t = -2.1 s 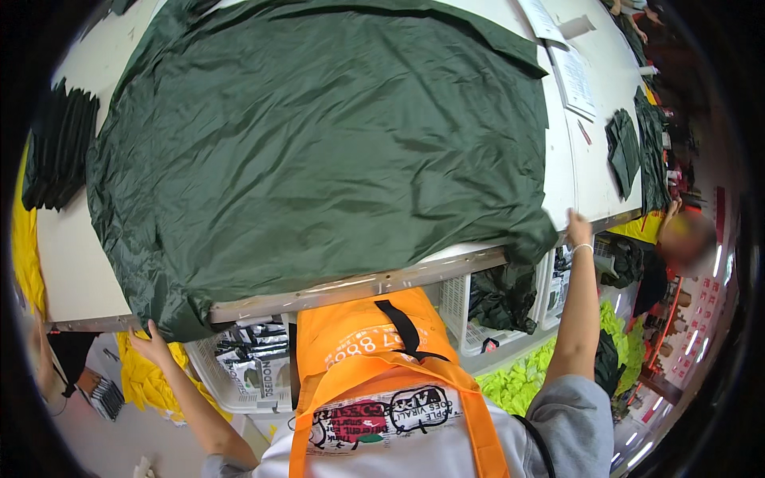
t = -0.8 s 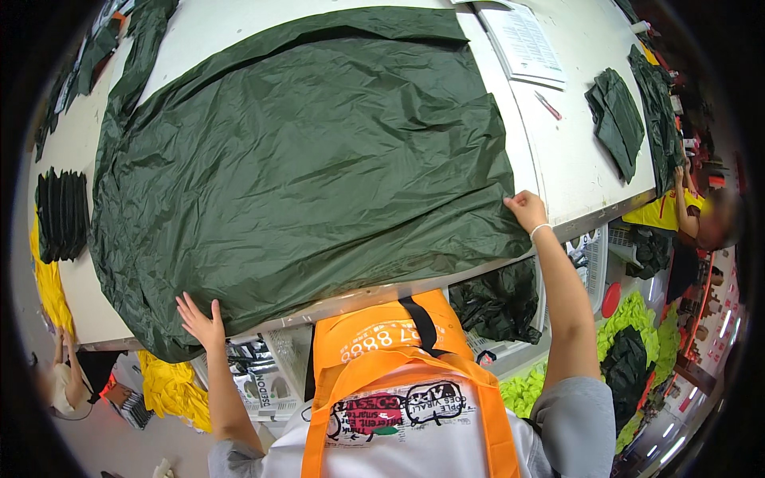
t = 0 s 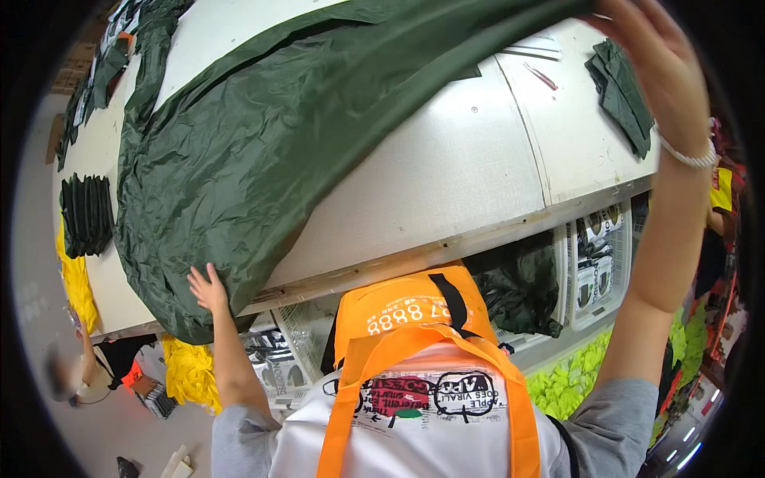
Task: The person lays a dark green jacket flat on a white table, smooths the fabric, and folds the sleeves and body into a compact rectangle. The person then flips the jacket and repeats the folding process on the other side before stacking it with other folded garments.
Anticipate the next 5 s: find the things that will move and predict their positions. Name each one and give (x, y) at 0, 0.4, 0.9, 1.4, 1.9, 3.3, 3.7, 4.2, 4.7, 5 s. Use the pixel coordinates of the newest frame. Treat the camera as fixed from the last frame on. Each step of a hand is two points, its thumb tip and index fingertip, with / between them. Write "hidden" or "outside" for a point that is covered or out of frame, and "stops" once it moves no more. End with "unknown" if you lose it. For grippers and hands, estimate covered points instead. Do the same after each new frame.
dark green jacket: (281, 137) (329, 149) (333, 139) (336, 125) (335, 118) (295, 157) (250, 212) (228, 231) (239, 236) (195, 223)
right hand: (616, 34)/(595, 22) (562, 191)/(566, 189) (510, 154)/(519, 129) outside/(472, 7) outside (433, 153)/(416, 120) (386, 243)/(376, 211) (403, 267)/(408, 228) (497, 254)/(492, 246) (473, 79)/(478, 77)

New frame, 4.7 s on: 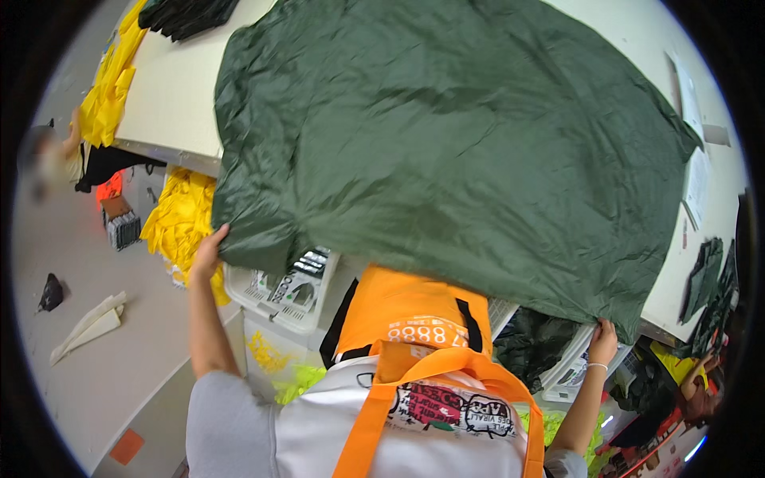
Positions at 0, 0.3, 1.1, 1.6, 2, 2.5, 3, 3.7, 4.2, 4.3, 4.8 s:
dark green jacket: (448, 149) (478, 110) (441, 98) (415, 90) (386, 88) (398, 86) (410, 92) (467, 83) (521, 99) (528, 100) (478, 76)
left hand: (223, 222)/(233, 222) (178, 81)/(198, 88) (239, 116)/(231, 117) (228, 125)/(226, 124) (239, 125)/(230, 124) (245, 116)/(242, 114) (246, 113)/(244, 110) (295, 103)/(297, 71) (411, 99)/(410, 60) (417, 96)/(415, 58) (369, 94)/(358, 55)
right hand: (605, 327)/(605, 319) (681, 224)/(682, 224) (554, 211)/(567, 192) (494, 175)/(494, 178) (514, 150)/(532, 132) (410, 197)/(422, 205) (377, 205)/(390, 213) (619, 192)/(623, 199) (630, 193)/(627, 199) (622, 187)/(626, 189) (570, 156)/(578, 129)

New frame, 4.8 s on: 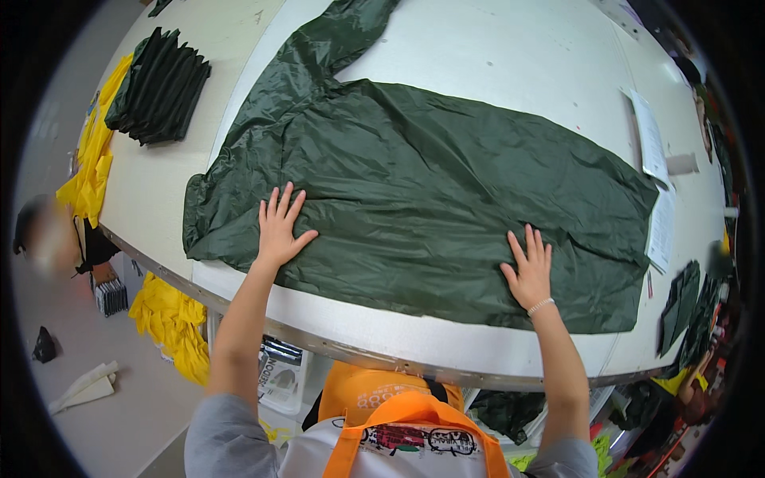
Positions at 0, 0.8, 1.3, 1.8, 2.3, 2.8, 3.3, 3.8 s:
dark green jacket: (412, 203) (440, 191) (463, 264) (394, 285) (319, 263) (299, 260) (261, 277) (369, 277)
left hand: (314, 230)/(301, 191) (254, 82)/(235, 92) (238, 266)/(230, 245) (241, 289)/(233, 269) (262, 299)/(246, 282) (257, 301)/(250, 270) (216, 184)/(218, 171) (212, 197)/(223, 181)
right hand: (509, 263)/(517, 235) (619, 204)/(616, 195) (581, 332)/(587, 306) (498, 313)/(503, 282) (286, 126)/(292, 117) (462, 94)/(497, 106) unknown

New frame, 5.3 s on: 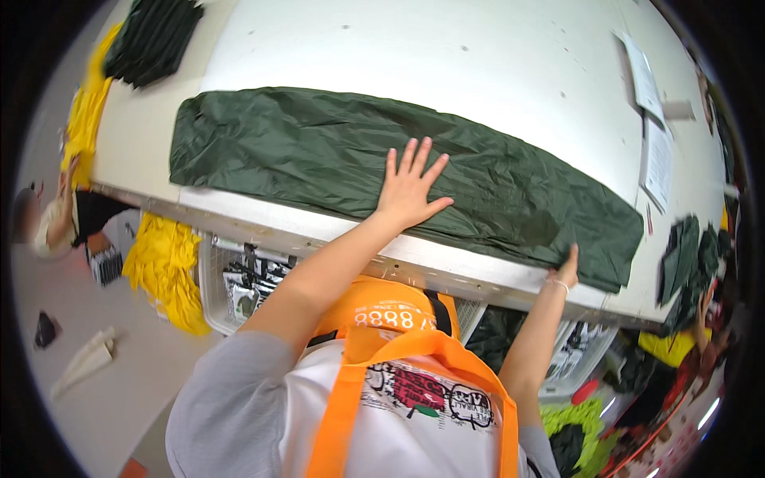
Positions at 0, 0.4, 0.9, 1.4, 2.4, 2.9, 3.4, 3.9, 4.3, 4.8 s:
dark green jacket: (412, 170) (371, 154) (255, 145) (277, 151) (266, 166) (258, 164) (256, 152) (217, 154) (206, 151) (213, 148)
left hand: (450, 199)/(444, 154) (441, 177)/(433, 141) (388, 165)/(399, 149) (381, 165)/(386, 148) (358, 239)/(348, 224) (293, 169)/(267, 145) (266, 145)/(243, 129) (169, 180)/(172, 182) (191, 180)/(197, 177) (182, 174)/(188, 172)
right hand: (573, 243)/(565, 253) (621, 145)/(600, 120) (213, 177)/(211, 142) (365, 89)/(379, 74) (291, 104)/(310, 111) (324, 139)/(314, 102) (339, 136)/(338, 107) (201, 163)/(206, 145) (187, 141)/(180, 135) (196, 94)/(207, 80)

